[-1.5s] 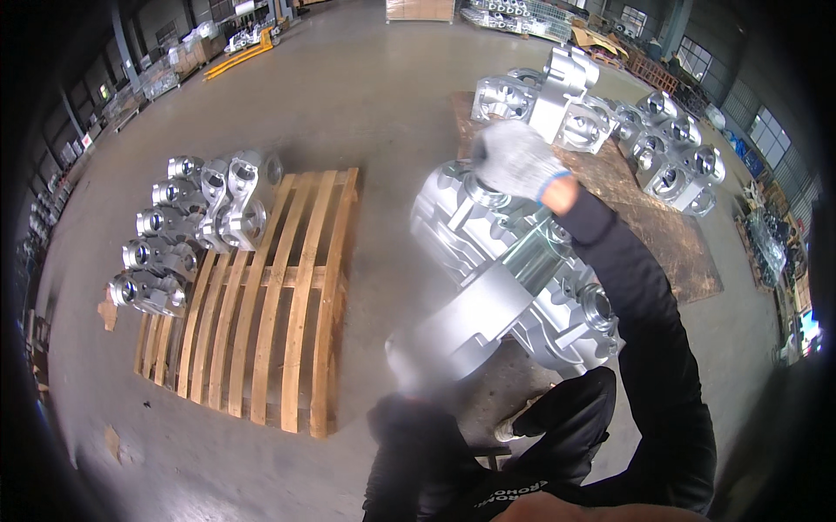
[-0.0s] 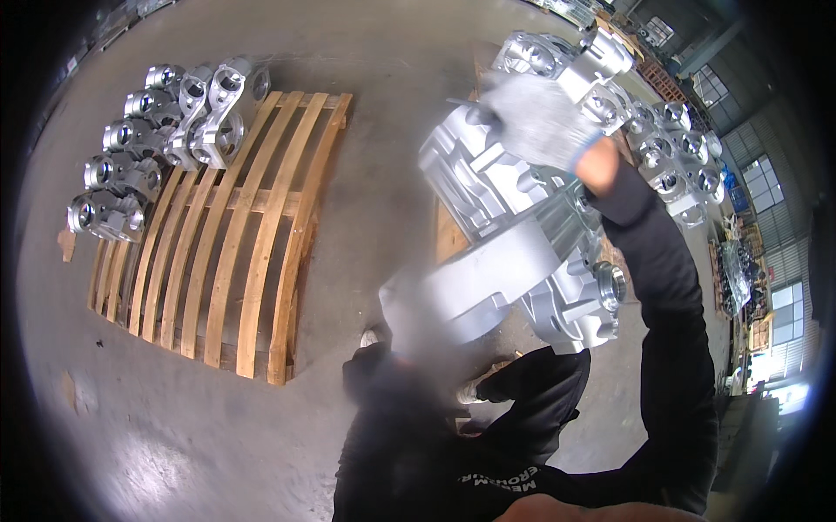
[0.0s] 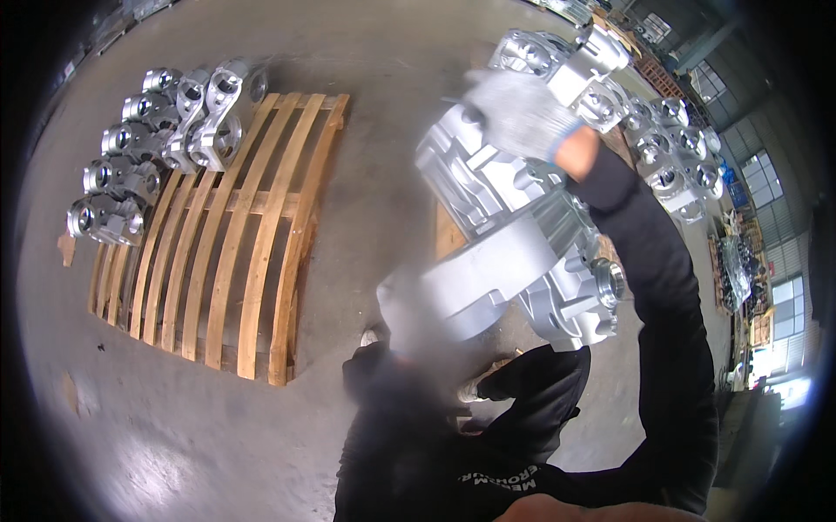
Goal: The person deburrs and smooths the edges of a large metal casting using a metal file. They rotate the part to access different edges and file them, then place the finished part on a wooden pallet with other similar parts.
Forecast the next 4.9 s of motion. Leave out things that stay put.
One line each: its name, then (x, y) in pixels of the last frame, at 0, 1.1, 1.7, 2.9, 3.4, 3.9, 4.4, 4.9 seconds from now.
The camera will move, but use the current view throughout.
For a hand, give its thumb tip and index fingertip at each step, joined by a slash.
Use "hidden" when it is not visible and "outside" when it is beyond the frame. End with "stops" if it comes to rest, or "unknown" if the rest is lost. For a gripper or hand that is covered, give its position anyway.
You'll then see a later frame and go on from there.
large silver metal casting: (513, 243) (500, 247) (485, 232) stops
left hand: (413, 268)/(413, 269) (386, 272)/(397, 273) (373, 271)/(384, 268) (366, 265)/(382, 264) (381, 267)/(387, 269) (380, 270)/(393, 265) (393, 275)/(393, 267) (369, 265)/(388, 258)
right hand: (484, 111)/(481, 109) (484, 97)/(478, 92) (540, 108)/(538, 106) (554, 138)/(550, 133) (553, 156)/(554, 155) (570, 158)/(569, 156) (579, 150)/(581, 148) (593, 169)/(588, 160)

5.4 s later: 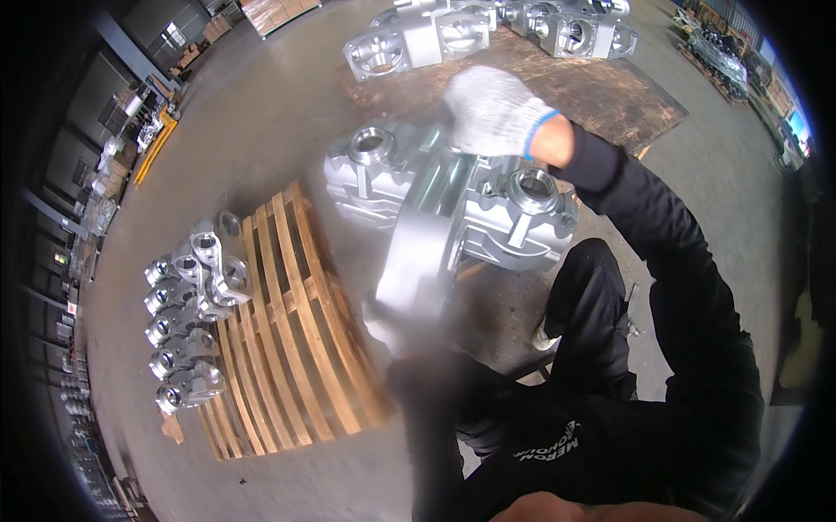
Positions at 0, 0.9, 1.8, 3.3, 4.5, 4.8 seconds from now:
large silver metal casting: (435, 217) (434, 207) (435, 207) (428, 212) (413, 210) (410, 214)
left hand: (371, 292)/(384, 279) (393, 302)/(386, 292) (369, 291)/(376, 279) (355, 298)/(363, 278) (342, 306)/(341, 293) (343, 311)/(342, 298)
right hand: (462, 127)/(468, 122) (496, 148)/(499, 140) (516, 164)/(519, 160) (548, 180)/(546, 176) (560, 198)/(558, 196) (566, 180)/(562, 177)

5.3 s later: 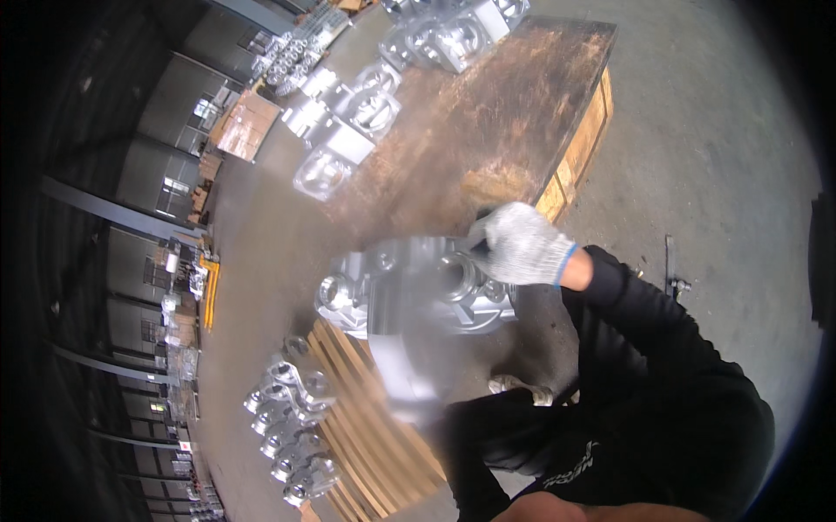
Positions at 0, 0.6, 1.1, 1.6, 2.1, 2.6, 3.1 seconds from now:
large silver metal casting: (408, 303) (406, 303) (403, 284) (405, 224) (404, 216) (397, 198) (412, 200)
flat metal file with green-black handle: (464, 244) (482, 244) (548, 164) (531, 180) (517, 164) (491, 91) (495, 88)
left hand: (384, 396)/(383, 384) (371, 390)/(370, 378) (310, 354)/(317, 335) (282, 236)/(300, 235) (273, 213)/(289, 228) (322, 286)/(334, 276) (343, 288)/(348, 278)
right hand: (479, 256)/(479, 252) (519, 262)/(511, 261) (590, 196)/(578, 185) (534, 241)/(532, 230) (501, 225)/(505, 206) (475, 125)/(490, 132) (481, 125)/(488, 126)

